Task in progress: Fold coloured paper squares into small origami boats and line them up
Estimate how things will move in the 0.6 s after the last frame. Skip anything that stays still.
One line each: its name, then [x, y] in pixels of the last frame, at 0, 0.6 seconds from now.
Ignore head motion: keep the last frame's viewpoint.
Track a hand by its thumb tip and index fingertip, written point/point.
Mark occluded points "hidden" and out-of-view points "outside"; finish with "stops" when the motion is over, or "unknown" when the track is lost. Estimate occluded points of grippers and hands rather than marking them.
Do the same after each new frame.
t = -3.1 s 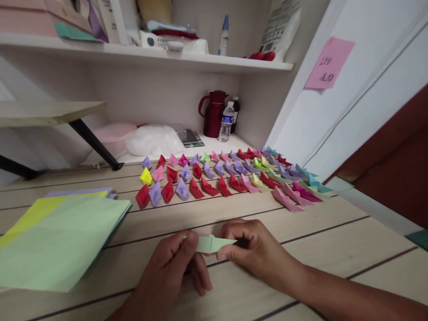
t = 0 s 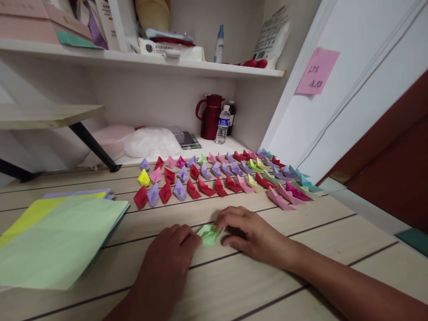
right hand: [223, 241]/[217, 236] [226, 229]/[225, 231]

